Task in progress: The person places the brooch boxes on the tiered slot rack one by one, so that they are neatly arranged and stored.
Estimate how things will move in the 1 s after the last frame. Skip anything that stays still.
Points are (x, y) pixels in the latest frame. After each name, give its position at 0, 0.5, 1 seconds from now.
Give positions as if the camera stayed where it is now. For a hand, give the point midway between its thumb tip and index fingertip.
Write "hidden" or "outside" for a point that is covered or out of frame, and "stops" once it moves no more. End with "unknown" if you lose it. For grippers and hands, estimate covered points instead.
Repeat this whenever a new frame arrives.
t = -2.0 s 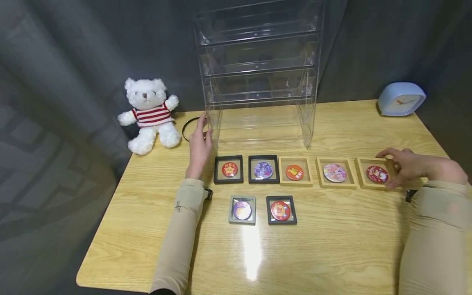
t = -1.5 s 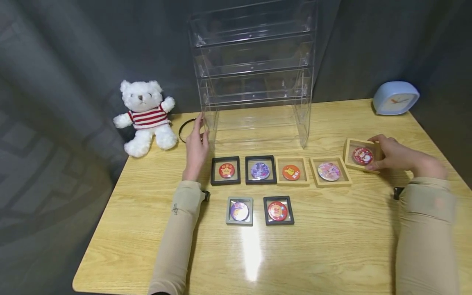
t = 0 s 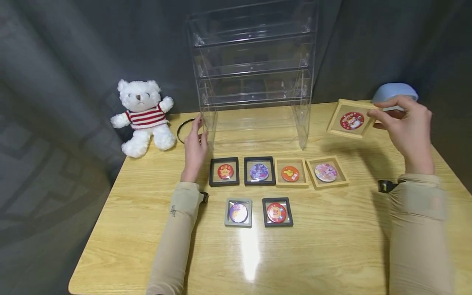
wooden frame box with red brooch: (352, 120) (337, 88) (313, 37)
right hand: (378, 109) (365, 73) (341, 11)

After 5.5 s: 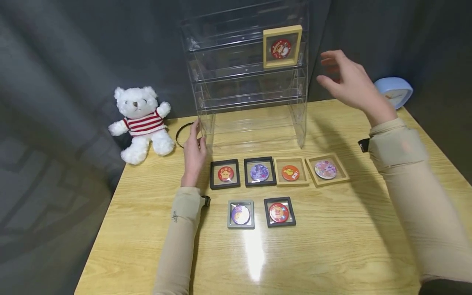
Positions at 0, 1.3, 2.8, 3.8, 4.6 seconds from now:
wooden frame box with pink brooch: (326, 170) (326, 170) (328, 161) (327, 153) (311, 126)
right hand: (326, 61) (339, 164) (343, 160) (346, 143) (334, 115)

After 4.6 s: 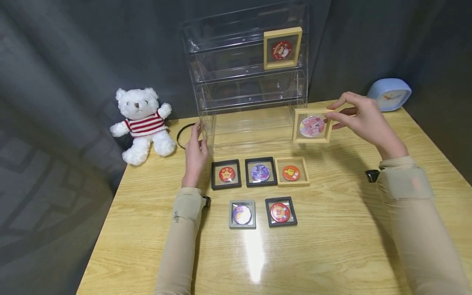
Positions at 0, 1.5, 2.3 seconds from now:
wooden frame box with pink brooch: (312, 126) (289, 103) (269, 87)
right hand: (334, 115) (309, 88) (287, 70)

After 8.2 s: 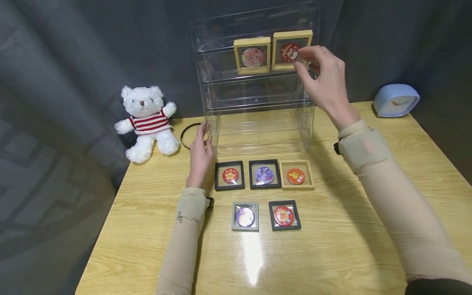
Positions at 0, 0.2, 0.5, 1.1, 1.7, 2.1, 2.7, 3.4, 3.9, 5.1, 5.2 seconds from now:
right hand: (302, 54) (306, 67) (309, 93) (313, 125) (309, 145) (304, 155) (303, 171) (306, 175) (306, 171) (306, 164) (307, 164)

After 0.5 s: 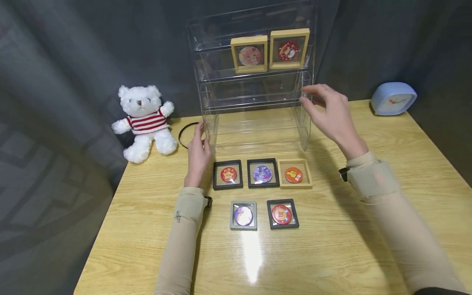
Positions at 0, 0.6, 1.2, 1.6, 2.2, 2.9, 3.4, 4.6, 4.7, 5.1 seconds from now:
right hand: (306, 92) (310, 123) (307, 144) (302, 154) (301, 169) (303, 174) (304, 170) (304, 163) stops

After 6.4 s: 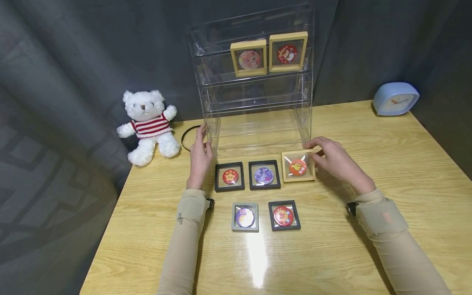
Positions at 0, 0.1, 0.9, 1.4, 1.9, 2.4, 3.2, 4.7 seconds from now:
wooden frame box with orange brooch: (298, 167) (298, 167) (295, 160) (292, 153) (288, 146) (285, 142) (274, 127) (250, 100)
right hand: (312, 151) (313, 151) (308, 145) (307, 140) (305, 134) (303, 130) (293, 114) (267, 83)

